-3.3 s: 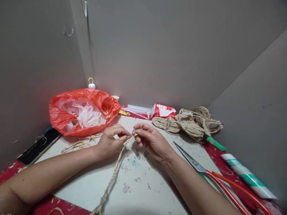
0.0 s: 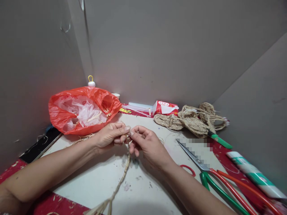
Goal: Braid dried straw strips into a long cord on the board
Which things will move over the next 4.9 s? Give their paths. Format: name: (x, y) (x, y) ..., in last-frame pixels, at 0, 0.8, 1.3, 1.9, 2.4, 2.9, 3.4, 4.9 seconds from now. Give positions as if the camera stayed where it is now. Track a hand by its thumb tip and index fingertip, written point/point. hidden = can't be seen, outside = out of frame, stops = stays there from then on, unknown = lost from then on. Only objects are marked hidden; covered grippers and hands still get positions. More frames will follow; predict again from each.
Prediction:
braided straw cord: (125, 174) (114, 179) (117, 181) (121, 177) (123, 172) (123, 180) (122, 180) (120, 176)
left hand: (132, 127)/(125, 134) (135, 143)/(127, 148) (134, 137)/(132, 143) (131, 133)/(130, 140) (131, 134)/(128, 141) (133, 145)/(127, 149) (134, 137)/(127, 146) (131, 132)/(128, 136)
right hand: (128, 130)/(132, 137) (128, 134)/(130, 136) (133, 127)/(136, 131) (138, 123)/(134, 131) (135, 132)/(139, 140) (132, 138)/(136, 146) (135, 138)/(128, 130) (129, 133)/(129, 138)

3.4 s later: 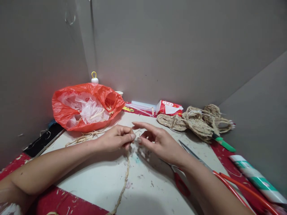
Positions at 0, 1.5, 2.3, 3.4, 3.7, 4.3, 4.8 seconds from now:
left hand: (138, 136)/(131, 145) (135, 131)/(132, 134) (134, 131)/(132, 134) (134, 133)/(132, 134) (136, 132)/(132, 134) (138, 133)/(132, 135) (138, 132)/(133, 132)
right hand: (139, 137)/(132, 129) (133, 132)/(133, 137) (133, 133)/(134, 136) (135, 135)/(132, 136) (135, 134)/(133, 138) (138, 138)/(139, 144) (134, 135)/(135, 137)

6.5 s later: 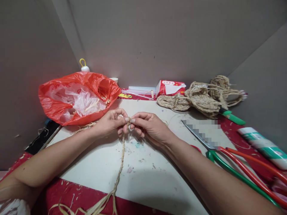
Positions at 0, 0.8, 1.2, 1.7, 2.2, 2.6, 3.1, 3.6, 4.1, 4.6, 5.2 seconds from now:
braided straw cord: (121, 169) (121, 168) (122, 168) (122, 168) (121, 168) (121, 167) (122, 167) (121, 164) (121, 161) (132, 153) (132, 152)
left hand: (132, 118)/(127, 121) (131, 118)/(127, 121) (132, 121)/(125, 124) (132, 121)/(126, 123) (130, 119)/(126, 122) (132, 120)/(127, 124) (129, 117)/(125, 120) (126, 116)/(122, 118) (124, 115)/(120, 116) (122, 112)/(126, 111) (124, 113)/(123, 113)
right hand: (130, 120)/(132, 124) (131, 119)/(131, 121) (132, 123)/(130, 122) (132, 121)/(134, 122) (131, 118)/(132, 123) (130, 118)/(132, 124) (132, 115)/(134, 122) (135, 112)/(139, 119) (136, 110)/(138, 118) (125, 125)/(128, 124) (123, 125)/(127, 127)

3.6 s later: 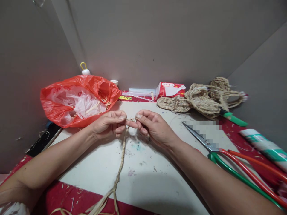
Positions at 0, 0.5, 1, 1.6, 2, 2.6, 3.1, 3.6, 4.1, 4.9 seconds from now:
braided straw cord: (121, 167) (121, 164) (133, 156) (133, 154) (133, 159) (132, 159) (131, 159) (133, 163) (132, 161) (121, 128)
left hand: (126, 119)/(122, 120) (124, 118)/(121, 119) (122, 114)/(126, 113) (124, 116)/(123, 115) (125, 120)/(124, 120) (123, 122)/(123, 119) (123, 114)/(124, 104) (122, 122)/(125, 116) (114, 110)/(114, 105) (120, 121)/(124, 117)
right hand: (135, 115)/(139, 122) (136, 112)/(138, 120) (125, 127)/(128, 127) (123, 128)/(127, 130) (121, 133)/(125, 135) (123, 127)/(129, 130) (126, 124)/(129, 126) (122, 128)/(125, 131) (126, 122)/(130, 124) unknown

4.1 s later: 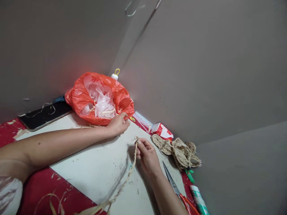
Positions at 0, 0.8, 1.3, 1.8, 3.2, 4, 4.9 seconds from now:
braided straw cord: (129, 175) (123, 140) (124, 140) (127, 143) (138, 155) stops
left hand: (130, 124)/(129, 119) (126, 133)/(129, 132) (127, 135)/(129, 134) (140, 135)/(132, 139) (143, 161)/(137, 154) (140, 153)/(138, 155) (142, 152)/(137, 154)

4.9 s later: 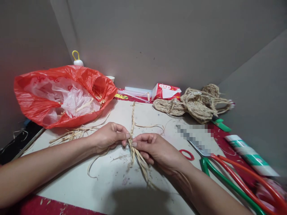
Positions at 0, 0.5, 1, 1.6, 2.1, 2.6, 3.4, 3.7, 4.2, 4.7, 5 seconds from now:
left hand: (132, 136)/(129, 140) (132, 139)/(130, 138) (133, 142)/(131, 141) (137, 143)/(134, 141) (135, 139)/(131, 137) (135, 139)/(133, 139) (128, 145)/(122, 152) (122, 159)/(125, 154) (121, 161)/(123, 160) (122, 139)/(124, 131) (133, 147)/(130, 152)
right hand: (130, 143)/(133, 146) (132, 143)/(136, 148) (130, 144)/(135, 159) (131, 154)/(130, 156) (140, 139)/(147, 156) unknown

